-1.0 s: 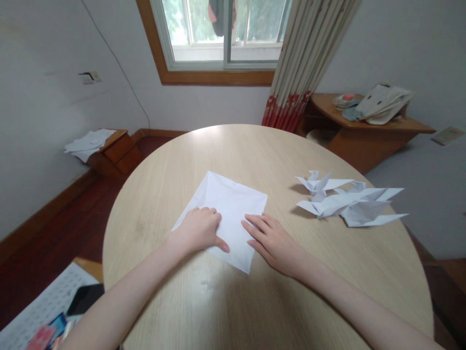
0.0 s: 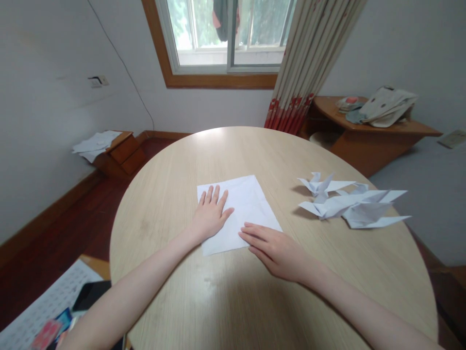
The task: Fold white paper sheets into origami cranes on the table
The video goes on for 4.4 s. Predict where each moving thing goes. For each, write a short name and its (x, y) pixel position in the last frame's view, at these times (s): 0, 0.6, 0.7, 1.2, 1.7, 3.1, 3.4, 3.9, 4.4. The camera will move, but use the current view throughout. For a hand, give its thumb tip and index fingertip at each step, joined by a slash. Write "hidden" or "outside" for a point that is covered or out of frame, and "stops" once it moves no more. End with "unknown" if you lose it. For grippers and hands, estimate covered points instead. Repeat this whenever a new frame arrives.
white square paper sheet: (233, 211) (236, 214) (237, 215) (237, 214) (238, 214) (245, 210) (247, 212) (252, 213) (252, 213)
left hand: (231, 208)/(226, 191) (234, 217)/(236, 204) (238, 226)/(238, 208) (245, 262)/(240, 215) (236, 248)/(237, 242) (240, 234)/(228, 238) (237, 230)/(225, 235) (228, 234)/(214, 239) (231, 237)/(220, 244)
right hand: (253, 248)/(236, 238) (259, 271)/(241, 231) (258, 271)/(241, 231) (257, 272)/(246, 225) (259, 270)/(249, 226) (260, 220)/(269, 232) (259, 220)/(271, 231) (265, 215)/(278, 232) (267, 218)/(258, 205)

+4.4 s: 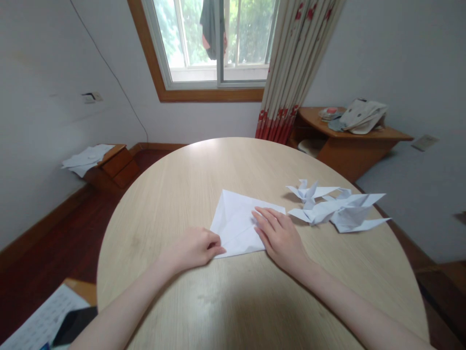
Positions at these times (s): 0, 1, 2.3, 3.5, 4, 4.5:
white square paper sheet: (245, 223) (245, 226) (230, 221) (225, 223) stops
left hand: (224, 249)/(214, 257) (225, 274)/(212, 266) (237, 258)/(233, 250) (229, 240)/(241, 239) (238, 245)/(240, 238) (240, 250)/(240, 238)
right hand: (259, 228)/(250, 215) (241, 248)/(239, 249) (238, 231)/(255, 197) (242, 252)/(252, 251) (248, 275)/(260, 271) (249, 282)/(263, 277)

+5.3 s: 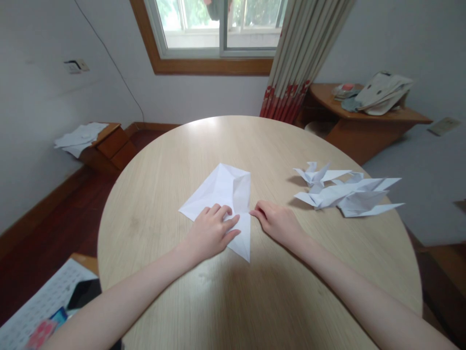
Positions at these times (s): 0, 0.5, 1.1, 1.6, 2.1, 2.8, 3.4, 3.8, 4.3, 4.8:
white square paper sheet: (224, 204) (223, 205) (223, 204) (224, 204) (224, 204) (224, 206) (240, 197) (240, 196) (241, 195) (233, 194)
left hand: (238, 231)/(239, 218) (239, 230)/(238, 218) (238, 230)/(239, 219) (236, 227)/(239, 219) (236, 227)/(239, 219) (235, 235)/(227, 225) (217, 210)/(218, 205) (217, 210)/(219, 202) (219, 211)/(221, 205) (227, 219)/(224, 216)
right hand: (253, 211)/(257, 216) (252, 215)/(258, 221) (250, 230)/(261, 235) (249, 248)/(259, 251) (246, 252)/(259, 255) (253, 208)/(254, 183) (251, 212)/(253, 220) (251, 210)/(250, 214) (251, 209)/(252, 214) (247, 214)/(249, 218)

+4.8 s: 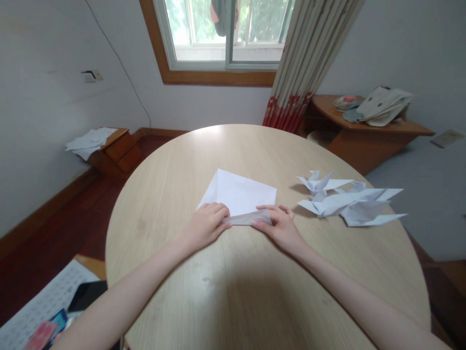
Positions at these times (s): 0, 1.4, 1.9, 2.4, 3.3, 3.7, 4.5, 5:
white square paper sheet: (238, 199) (233, 197) (232, 196) (227, 204) (219, 210) (219, 208) (222, 208) (223, 209)
left hand: (232, 224)/(229, 221) (218, 222)/(224, 221) (217, 210)/(211, 206) (215, 203)/(210, 192) (235, 224)/(233, 223) (232, 228)/(233, 230) (232, 238)/(242, 231) (238, 248)/(250, 236)
right hand: (252, 220)/(253, 224) (254, 232)/(248, 230) (258, 225)/(252, 225) (255, 221)/(254, 227) (255, 228)/(246, 228) (264, 239)/(243, 231) (272, 246)/(251, 235) (284, 253)/(266, 250)

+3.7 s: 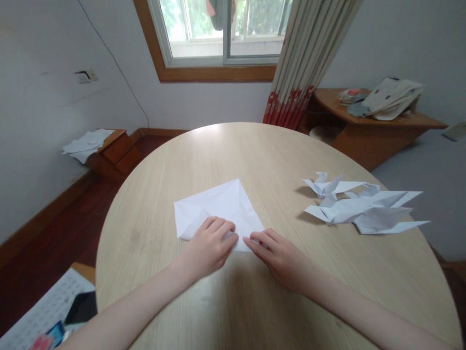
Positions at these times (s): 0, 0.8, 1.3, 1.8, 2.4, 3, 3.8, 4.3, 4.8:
left hand: (233, 239)/(234, 241) (232, 250)/(244, 241) (239, 261)/(252, 246) (250, 275)/(260, 252) (251, 274)/(261, 253) (243, 272)/(249, 254) (228, 272)/(234, 256) (226, 270)/(230, 255) (227, 270)/(229, 259)
right hand: (268, 251)/(244, 241) (277, 258)/(254, 246) (291, 267)/(270, 263) (293, 274)/(276, 276) (275, 246)/(272, 253) (270, 246)/(269, 254) stops

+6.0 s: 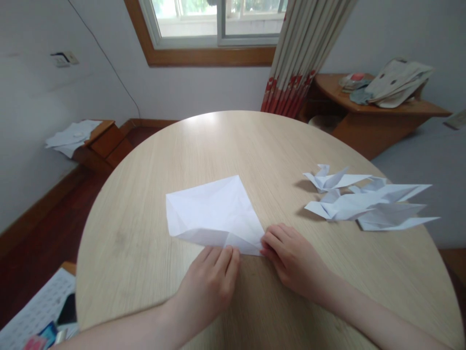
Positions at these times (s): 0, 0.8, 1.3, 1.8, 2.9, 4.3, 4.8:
white square paper sheet: (216, 216) (213, 216) (212, 220) (213, 226) (223, 220) (242, 216) (238, 214)
left hand: (235, 263)/(239, 255) (240, 244)/(240, 228) (247, 259)/(238, 260) (238, 253)/(229, 250) (223, 228)/(225, 205) (241, 264)/(228, 254) (235, 257)/(229, 255)
right hand: (266, 244)/(266, 253) (268, 249)/(242, 229) (261, 246)/(242, 228) (261, 243)/(242, 227) (247, 270)/(230, 259) (251, 263)/(239, 247) (260, 273)/(240, 246)

